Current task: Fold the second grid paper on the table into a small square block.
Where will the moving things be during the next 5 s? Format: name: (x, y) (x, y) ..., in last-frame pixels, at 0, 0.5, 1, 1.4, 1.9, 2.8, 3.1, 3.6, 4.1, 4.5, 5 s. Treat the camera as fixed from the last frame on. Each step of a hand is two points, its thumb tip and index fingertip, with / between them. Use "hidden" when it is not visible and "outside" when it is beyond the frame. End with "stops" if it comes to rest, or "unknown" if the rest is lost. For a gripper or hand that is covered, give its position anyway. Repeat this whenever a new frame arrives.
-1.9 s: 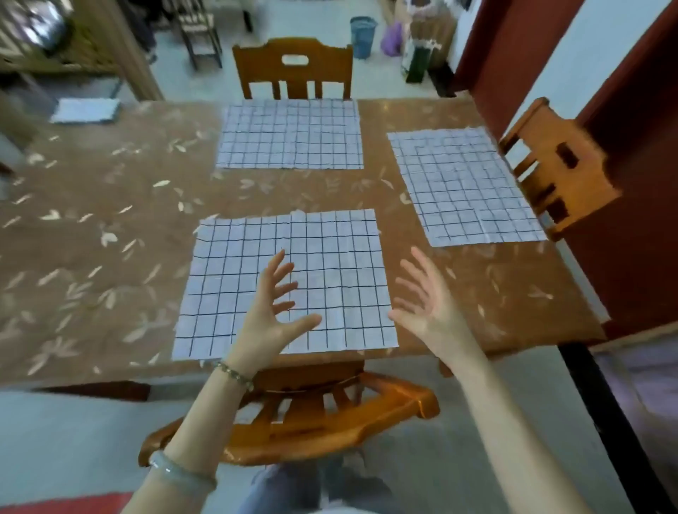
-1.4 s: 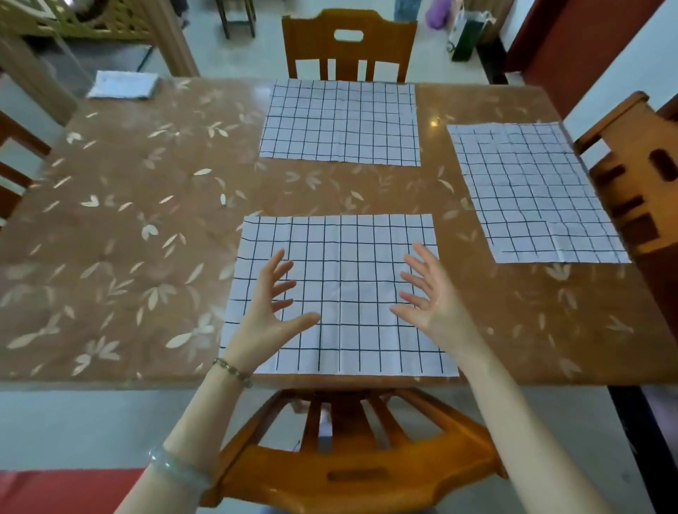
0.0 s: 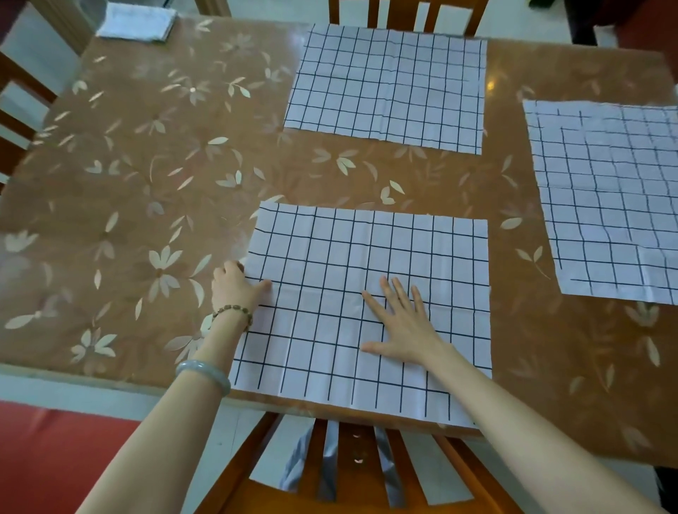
white grid paper sheet: (364, 304) (345, 298) (338, 305) (398, 312) (400, 308) (396, 304) stops
left hand: (270, 282)/(241, 273) (235, 255)/(224, 262) (263, 228)/(255, 236) (404, 249)/(394, 256) (405, 273)/(397, 252) (369, 291)/(354, 256) (367, 305)/(353, 275) (370, 353)/(363, 303) (355, 381)/(344, 318) (383, 255)/(369, 224) (384, 238)/(364, 206)
right hand: (361, 344)/(366, 286) (341, 337)/(346, 280) (365, 289)/(367, 260) (432, 226)/(415, 238) (453, 277)/(450, 278) (433, 281)/(435, 264) (381, 305)/(388, 280) (403, 324)/(422, 290) (419, 357)/(439, 325) (415, 260)/(424, 232) (415, 240)/(427, 214)

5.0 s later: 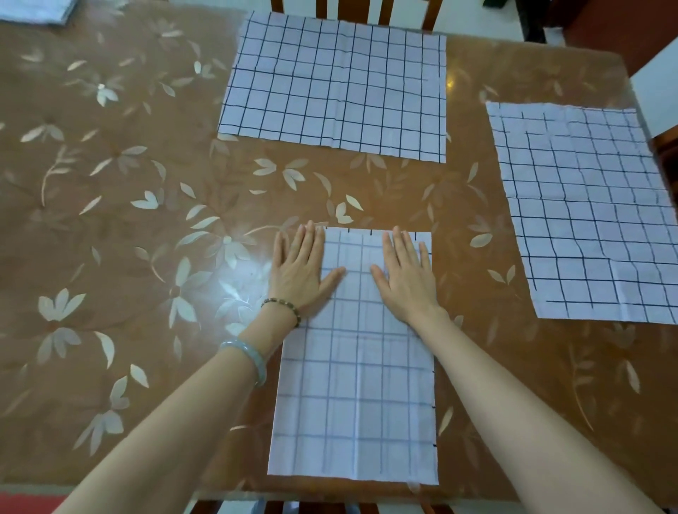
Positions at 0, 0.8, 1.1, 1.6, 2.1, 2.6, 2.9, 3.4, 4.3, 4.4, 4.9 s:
white grid paper sheet: (358, 344) (358, 344) (360, 345) (364, 334) (367, 370) (363, 393) (362, 388) stops
left hand: (341, 264)/(316, 226) (306, 231)/(294, 229) (309, 230)/(299, 234) (302, 212)/(299, 211) (291, 294)/(287, 288) (278, 394)/(281, 402) (285, 426)/(277, 410) (282, 434)/(276, 437) (338, 367)/(336, 333) (336, 362)/(334, 328) (322, 361)/(304, 314)
right hand: (376, 265)/(389, 233) (424, 239)/(427, 235) (424, 236)/(425, 237) (450, 235)/(445, 221) (465, 292)/(467, 276) (449, 388)/(451, 366) (442, 420)/(440, 391) (432, 425)/(439, 385) (355, 362)/(352, 331) (349, 356)/(350, 324) (412, 350)/(432, 317)

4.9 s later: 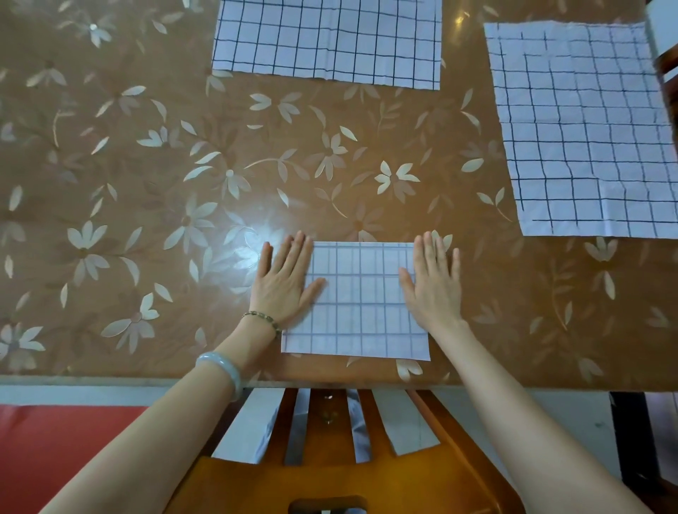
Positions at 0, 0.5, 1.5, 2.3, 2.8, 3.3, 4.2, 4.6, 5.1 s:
white grid paper sheet: (357, 299) (357, 299) (361, 300) (340, 282) (340, 273) (340, 273) (339, 265) (338, 279) (339, 289)
left hand: (322, 275)/(305, 237) (334, 287)/(325, 252) (300, 299)/(293, 295) (316, 218)/(324, 218) (304, 219)/(291, 196) (297, 213)/(294, 201) (294, 206)/(283, 206) (300, 242)/(289, 239) (288, 300)/(286, 293)
right hand: (404, 265)/(424, 238) (351, 283)/(360, 259) (364, 246)/(367, 244) (393, 280)/(396, 284) (408, 247)/(410, 243) (393, 212)/(391, 208) (393, 241)/(393, 241) (403, 251)/(391, 249) (394, 278)/(401, 255)

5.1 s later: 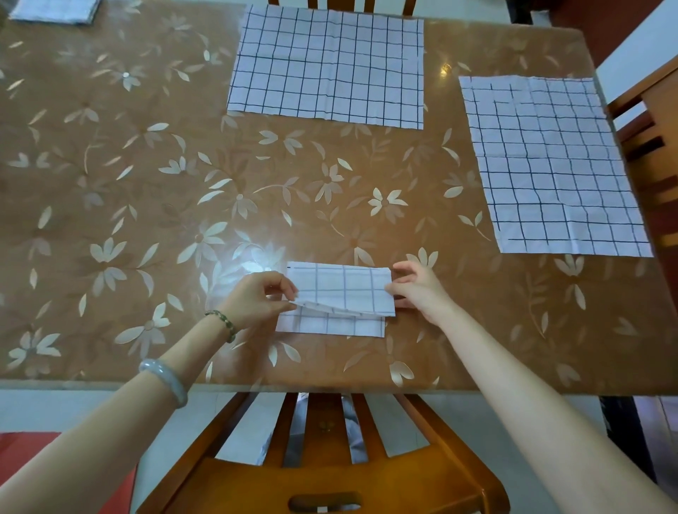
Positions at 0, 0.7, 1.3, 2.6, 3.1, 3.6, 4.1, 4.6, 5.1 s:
left hand: (290, 309)/(289, 300) (277, 322)/(281, 321) (273, 331)/(295, 320) (334, 314)/(327, 277) (340, 314)/(340, 280) (323, 327)/(307, 276) (335, 311)/(324, 271) (315, 322)/(295, 268) (326, 329)/(309, 273)
right hand: (386, 289)/(392, 269) (382, 309)/(382, 312) (384, 312)/(382, 313) (378, 326)/(376, 290) (325, 295)/(329, 267) (374, 291)/(384, 264) (338, 297)/(346, 271) (358, 292)/(373, 262) (356, 303)/(374, 271)

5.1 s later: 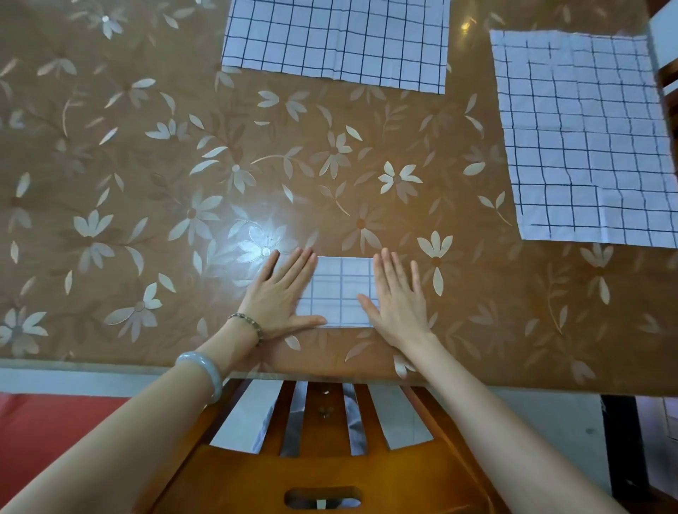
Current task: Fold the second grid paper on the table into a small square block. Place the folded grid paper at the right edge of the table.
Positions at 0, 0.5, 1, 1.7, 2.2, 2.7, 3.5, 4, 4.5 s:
white grid paper sheet: (335, 291) (333, 291) (340, 293) (285, 308) (238, 445) outside outside outside outside
left hand: (327, 316)/(311, 255) (326, 269)/(322, 252) (325, 274)/(315, 268) (225, 328)/(228, 311) (160, 487)/(163, 470) outside outside outside outside
right hand: (361, 290)/(382, 255) (374, 292)/(393, 258) (386, 279)/(394, 262) (352, 306)/(354, 296) (310, 402)/(312, 390) outside outside outside outside

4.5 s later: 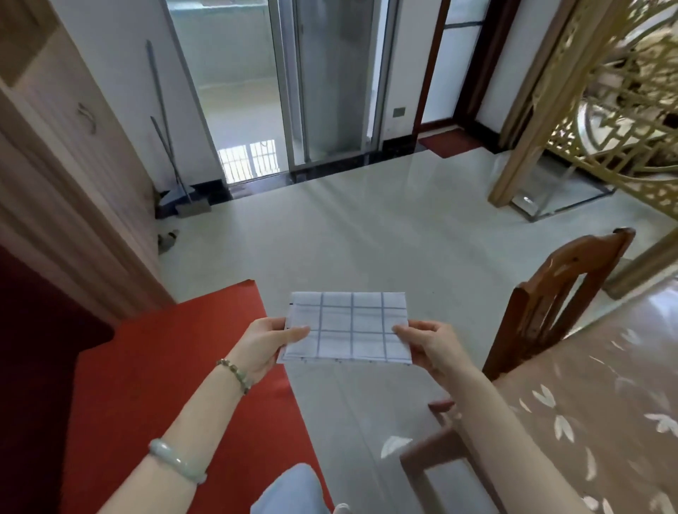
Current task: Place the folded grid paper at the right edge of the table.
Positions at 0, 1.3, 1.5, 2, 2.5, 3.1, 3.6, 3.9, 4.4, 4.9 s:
white grid paper sheet: (346, 327) (487, 163) (509, 153) (566, 133) (630, 140) outside outside outside outside outside
left hand: (310, 333)/(312, 326) (467, 154)/(469, 160) (489, 145)/(491, 151) (551, 125)/(554, 129) (622, 129)/(624, 133) outside outside outside outside outside
right hand: (393, 331)/(394, 329) (512, 171)/(511, 175) (533, 160)/(533, 161) (585, 142)/(583, 144) (642, 151)/(640, 155) outside outside outside outside outside

